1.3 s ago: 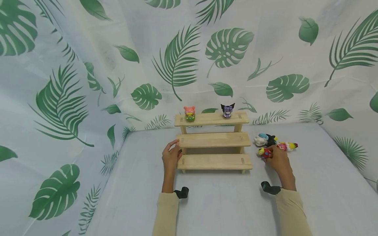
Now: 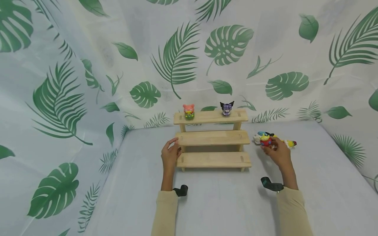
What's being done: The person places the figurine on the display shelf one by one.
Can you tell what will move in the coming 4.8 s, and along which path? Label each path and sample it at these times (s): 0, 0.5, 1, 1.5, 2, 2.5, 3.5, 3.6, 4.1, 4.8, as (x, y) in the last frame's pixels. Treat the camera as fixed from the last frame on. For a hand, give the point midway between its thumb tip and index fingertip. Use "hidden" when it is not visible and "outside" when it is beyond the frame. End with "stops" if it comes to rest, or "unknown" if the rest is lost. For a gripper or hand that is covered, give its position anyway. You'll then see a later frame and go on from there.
red and yellow-green alien figurine: (266, 141) (266, 138) (266, 136) (259, 131) (243, 130) (227, 128) (202, 129) (199, 129) (192, 130) (190, 131)
right hand: (271, 141) (270, 140) (270, 138) (261, 132) (247, 130) (231, 130) (207, 132) (205, 131) (197, 131) (195, 131)

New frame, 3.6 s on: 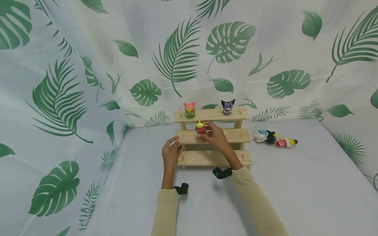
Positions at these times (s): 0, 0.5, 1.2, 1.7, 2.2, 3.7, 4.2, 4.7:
red and yellow-green alien figurine: (200, 128) (193, 128) stops
right hand: (206, 130) (198, 129) (196, 130) (196, 131) (196, 131) (214, 133) (232, 137) (259, 141)

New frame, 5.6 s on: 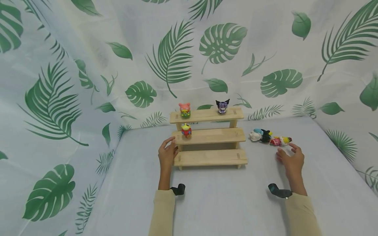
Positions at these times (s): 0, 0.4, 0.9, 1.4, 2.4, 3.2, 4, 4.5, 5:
right hand: (291, 146) (291, 143) (294, 141) (292, 138) (292, 137) (287, 139) (286, 140) (296, 137) (289, 136)

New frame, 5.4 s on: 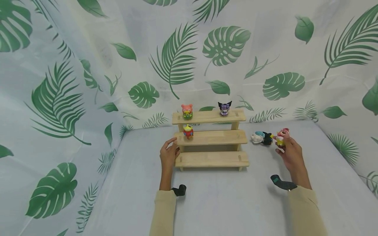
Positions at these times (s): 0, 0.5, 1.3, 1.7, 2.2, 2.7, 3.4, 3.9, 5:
pink bear figurine with yellow base: (282, 138) (268, 130) (238, 127) (233, 128) (227, 130) stops
right hand: (288, 133) (274, 127) (244, 126) (239, 128) (232, 129) stops

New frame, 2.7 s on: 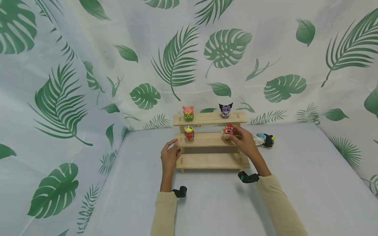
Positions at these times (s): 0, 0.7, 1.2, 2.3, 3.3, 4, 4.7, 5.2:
right hand: (233, 130) (233, 132) (232, 133) (233, 132) (246, 133) (281, 140) (273, 144) (274, 144)

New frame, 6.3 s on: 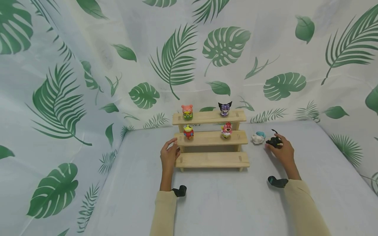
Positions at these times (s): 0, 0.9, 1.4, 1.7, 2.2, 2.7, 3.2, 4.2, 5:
yellow Pikachu figurine with black hat: (275, 142) (280, 144) (269, 147) (250, 151) (230, 154) (212, 155) (199, 153) (191, 154) (190, 154)
right hand: (277, 139) (284, 139) (269, 146) (256, 149) (235, 154) (217, 155) (204, 154) (197, 155) (198, 156)

